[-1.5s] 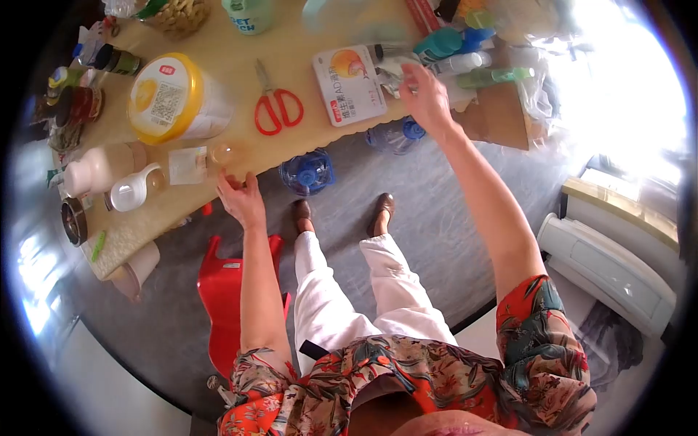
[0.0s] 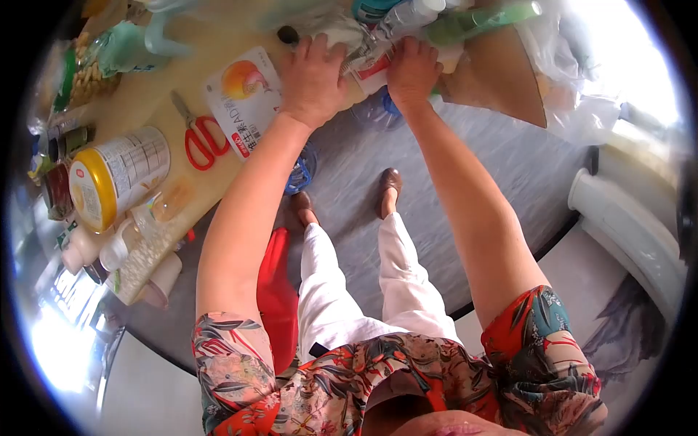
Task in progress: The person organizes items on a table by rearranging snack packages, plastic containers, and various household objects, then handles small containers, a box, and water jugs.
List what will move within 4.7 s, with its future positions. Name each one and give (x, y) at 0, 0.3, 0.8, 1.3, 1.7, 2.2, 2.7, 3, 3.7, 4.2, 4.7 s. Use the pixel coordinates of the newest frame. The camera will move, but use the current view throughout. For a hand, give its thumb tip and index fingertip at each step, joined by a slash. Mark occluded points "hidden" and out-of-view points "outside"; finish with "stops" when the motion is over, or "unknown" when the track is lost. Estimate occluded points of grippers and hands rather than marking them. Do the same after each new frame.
pitcher with yellow lid and pale blue handle: (185, 15) (185, 15) (185, 15) (185, 15) (185, 15) (185, 15) (185, 15) (185, 15) (185, 15) (185, 15) outside
small dark bottle with black cap: (290, 36) (290, 36) (252, 43) (242, 53) (235, 61) (254, 95) stops
crumpled silver-white foil bag: (342, 35) (328, 18) (341, 45) stops
left hand: (337, 72)/(344, 46) (323, 56)/(329, 34) (309, 63)/(310, 36) (264, 37)/(251, 31) (243, 60)/(233, 37) (268, 88)/(256, 86) (212, 82)/(210, 78) (202, 72)/(203, 67) (231, 65)/(231, 66) (197, 75)/(184, 69) (179, 32)/(182, 41)
right hand: (397, 51)/(404, 45) (399, 53)/(404, 45) (398, 53)/(403, 46) (401, 52)/(407, 47) (401, 52)/(407, 46) (401, 53)/(407, 45) (401, 53)/(408, 48) (403, 53)/(409, 47) (427, 60)/(434, 62) (425, 61)/(430, 63) (414, 53)/(436, 61)

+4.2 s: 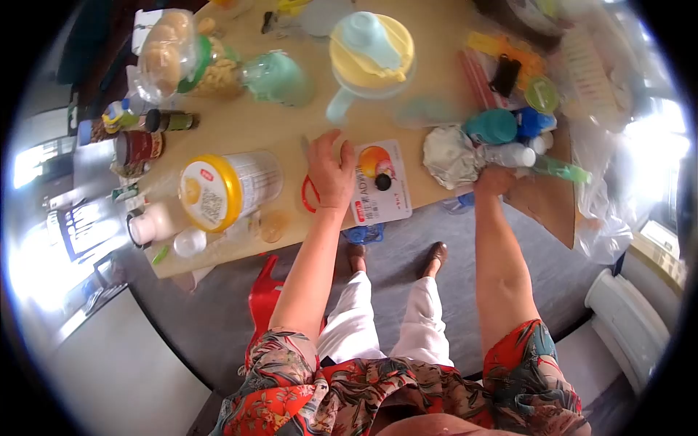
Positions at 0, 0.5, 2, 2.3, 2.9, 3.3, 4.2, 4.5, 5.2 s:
pitcher with yellow lid and pale blue handle: (371, 61) (371, 67) (238, 130) (241, 132) (241, 132) (241, 132) hidden hidden hidden
left hand: (348, 145)/(337, 134) (357, 116)/(352, 119) (277, 153)/(269, 152) (314, 220)/(296, 204) (344, 291)/(340, 282) (339, 295)/(337, 288) (346, 322)/(342, 313) (346, 320)/(341, 312) (352, 319)/(348, 312)
right hand: (498, 166)/(501, 168) (493, 163)/(507, 172) (498, 161)/(506, 168) (509, 166)/(504, 171) (500, 155)/(504, 156) (464, 232)/(461, 232) (383, 227)/(390, 218) (363, 235)/(364, 242) (360, 252)/(361, 257)

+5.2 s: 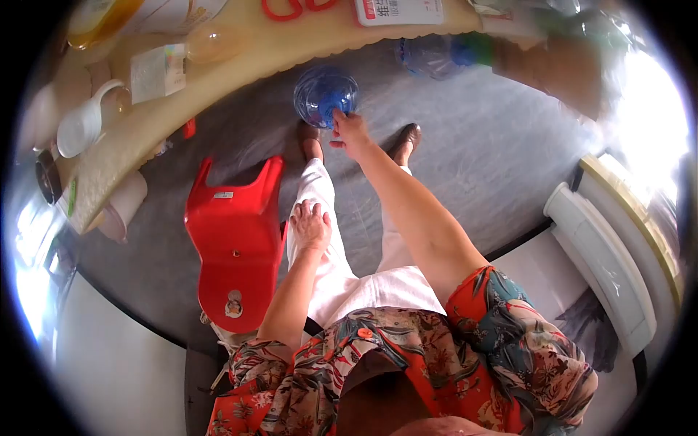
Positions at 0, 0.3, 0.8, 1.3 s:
blue water jug with blue cap: (325, 96) (328, 98) (343, 99) (352, 102)
left hand: (326, 215)/(317, 208) (323, 206)/(315, 199) (362, 137)/(355, 117) (347, 128)/(329, 127)
right hand: (331, 112)/(333, 121) (337, 122)/(338, 123) (405, 248)/(406, 239) (403, 250)/(402, 246)

